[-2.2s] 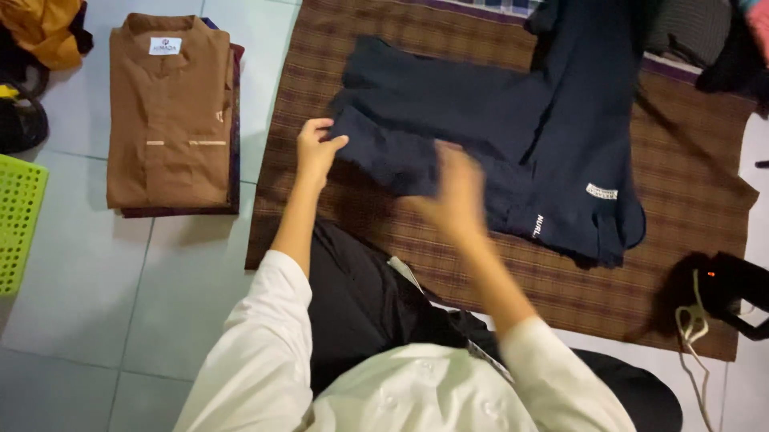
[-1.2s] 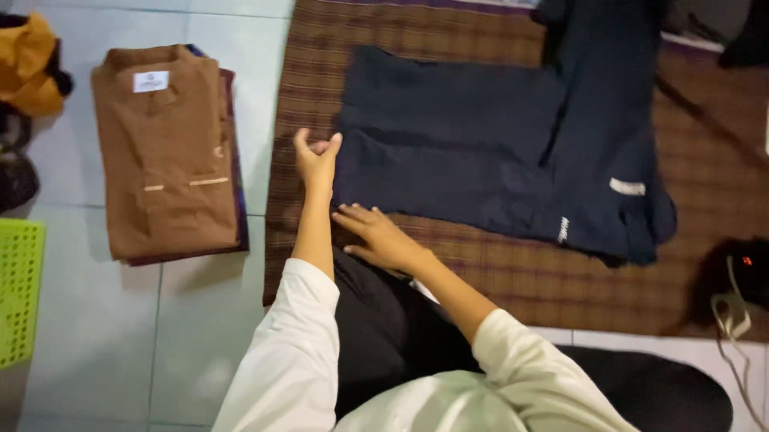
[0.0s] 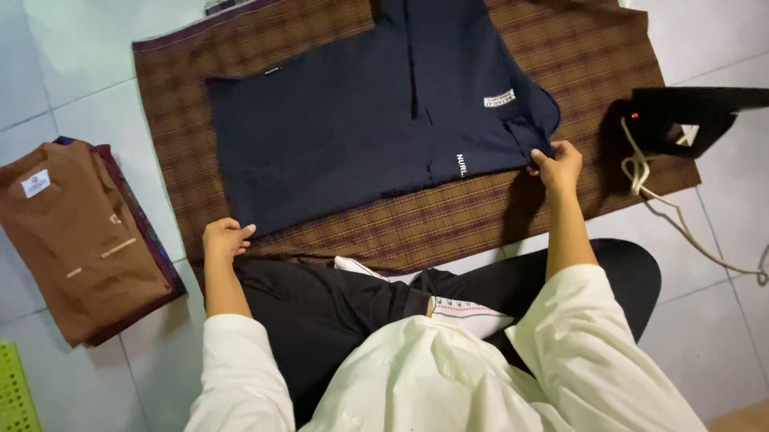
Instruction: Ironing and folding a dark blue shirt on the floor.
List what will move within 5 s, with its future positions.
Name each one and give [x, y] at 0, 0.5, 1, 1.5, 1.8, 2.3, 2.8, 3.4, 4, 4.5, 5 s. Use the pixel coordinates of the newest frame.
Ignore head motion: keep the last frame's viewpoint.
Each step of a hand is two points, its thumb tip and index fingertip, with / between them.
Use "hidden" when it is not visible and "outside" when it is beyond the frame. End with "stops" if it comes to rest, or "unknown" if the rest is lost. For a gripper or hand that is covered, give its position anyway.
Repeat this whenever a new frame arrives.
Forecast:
dark blue collared shirt: [384, 120] [395, 97] [408, 102] [397, 105] [405, 108] [409, 112] [410, 103] [413, 111] [404, 112] [397, 117] [399, 118]
left hand: [252, 226]/[241, 232] [296, 144]/[267, 130] outside [297, 110]/[319, 91] [313, 128]/[291, 124] [328, 106]/[325, 103] [281, 168]/[282, 167] [273, 156]/[268, 158] [267, 195]/[263, 194] [260, 201]/[251, 198] [290, 163]/[263, 147]
right hand: [533, 150]/[543, 147] [510, 136]/[538, 115] [500, 128]/[517, 102] [488, 130]/[507, 104] [489, 137]/[506, 111] [495, 141]/[511, 116] [493, 142]/[513, 119] [495, 148]/[516, 126] [534, 150]/[540, 149] [539, 146]/[543, 140] [524, 138]/[537, 107]

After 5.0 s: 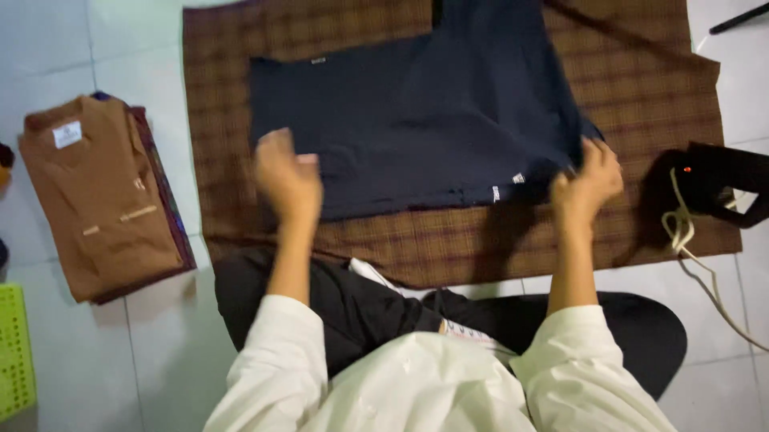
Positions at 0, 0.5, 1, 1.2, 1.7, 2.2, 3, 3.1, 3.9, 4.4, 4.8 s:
dark blue collared shirt: [427, 126] [423, 105] [425, 96] [426, 115] [418, 112] [405, 118] [436, 135] [438, 130] [428, 146] [432, 131] [436, 131]
left hand: [305, 159]/[279, 139] [305, 86]/[287, 52] [287, 50]/[287, 38] [265, 97]/[266, 96] [271, 123]/[267, 114] [261, 125]/[261, 117] [269, 127]/[268, 122] [268, 124]/[268, 120] [269, 171]/[254, 157] [304, 116]/[287, 92] [353, 128]/[341, 100]
right hand: [558, 172]/[579, 142] [529, 40]/[556, 20] outside [580, 69]/[574, 60] [483, 32]/[523, 6] [485, 18]/[494, 12] [583, 165]/[575, 165] [559, 134]/[562, 139] [553, 182]/[561, 173] [517, 88]/[540, 56] [580, 95]/[594, 67]

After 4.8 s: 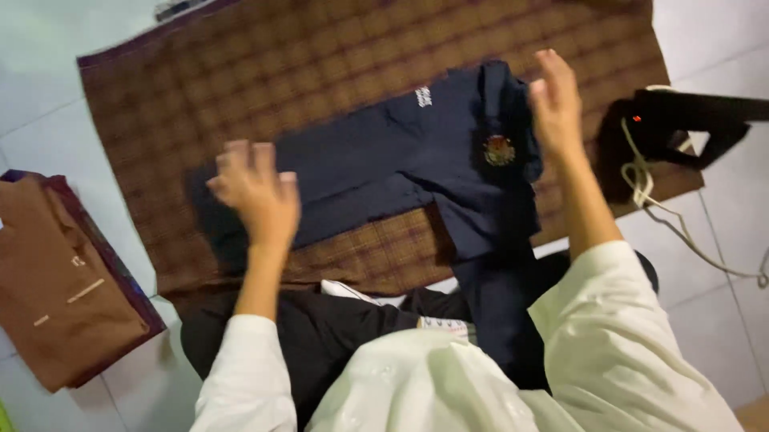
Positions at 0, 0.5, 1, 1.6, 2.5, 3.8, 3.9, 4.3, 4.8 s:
dark blue collared shirt: [384, 162] [396, 158] [397, 170] [386, 167] [380, 171] [395, 173] [395, 173] [387, 179] [388, 167]
left hand: [296, 180]/[274, 155] [561, 397]/[593, 331] [488, 335]/[485, 323] [263, 207]/[235, 196] [321, 209]/[321, 209] [326, 181]/[300, 156] [305, 189]/[282, 166] [255, 205]/[204, 212] [242, 206]/[238, 207]
right hand: [526, 91]/[534, 59] [566, 151]/[557, 114] [523, 146]/[492, 125] [502, 125]/[506, 105] [501, 90]/[515, 89] [455, 127]/[486, 91] [451, 142]/[475, 106] [399, 179]/[415, 138] [347, 209]/[354, 169]

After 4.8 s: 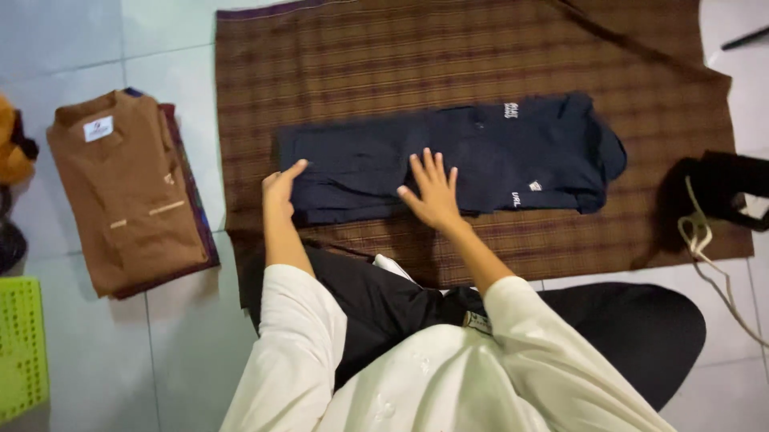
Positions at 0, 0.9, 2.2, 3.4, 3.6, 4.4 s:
dark blue collared shirt: [447, 158] [515, 153] [531, 138] [523, 144] [522, 141] [474, 104]
left hand: [305, 163]/[297, 166] [457, 226]/[455, 228] [494, 152]/[493, 123] [474, 145]/[466, 118] [460, 150]/[428, 128] [492, 208]/[530, 178]
right hand: [403, 187]/[417, 152] [550, 157]/[511, 142] [563, 132]/[578, 86] [584, 116]/[621, 107] [547, 120]/[585, 91] [625, 102]/[548, 84]

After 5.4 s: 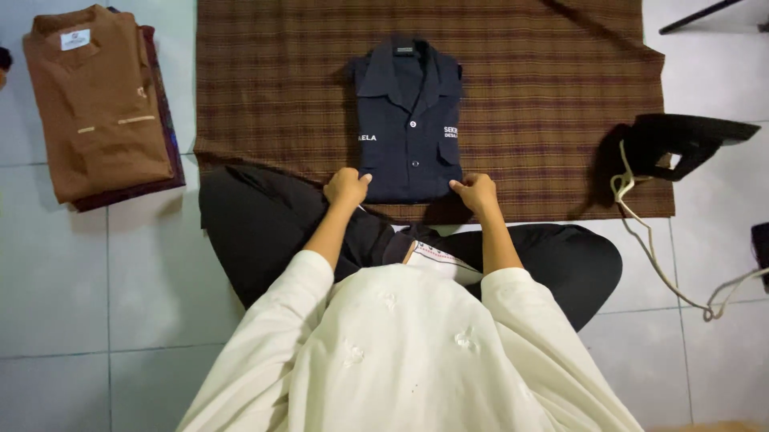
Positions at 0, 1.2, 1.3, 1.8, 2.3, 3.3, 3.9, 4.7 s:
dark blue collared shirt: [406, 122] [334, 156] [269, 153] [62, 303] [133, 320] [110, 294] stops
left hand: [371, 175]/[356, 181] [225, 215]/[265, 192] [190, 246]/[227, 219] [47, 362]/[84, 330] [146, 342]/[148, 338] [167, 197]/[108, 192] [413, 136]/[403, 109] [397, 149]/[391, 128]
right hand: [449, 183]/[461, 189] [354, 215]/[349, 216] [299, 236]/[293, 222] [165, 340]/[177, 314] [188, 313]/[203, 267] [252, 226]/[254, 178] [458, 139]/[464, 141] outside

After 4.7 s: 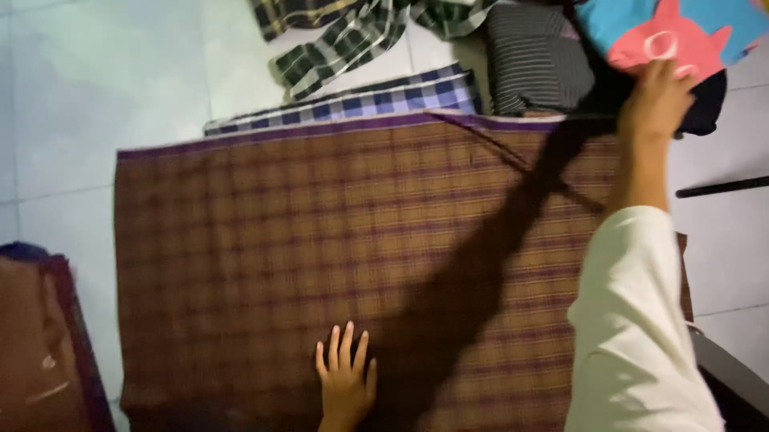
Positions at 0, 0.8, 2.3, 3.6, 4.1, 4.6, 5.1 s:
turquoise T-shirt with pink cat: [667, 34] outside outside outside outside outside outside
black garment: [697, 106] outside [162, 408] stops
left hand: [372, 361]/[363, 333] [273, 428]/[319, 386] [240, 354]/[240, 347] outside outside outside outside
right hand: [649, 86]/[659, 65] outside outside outside outside outside outside

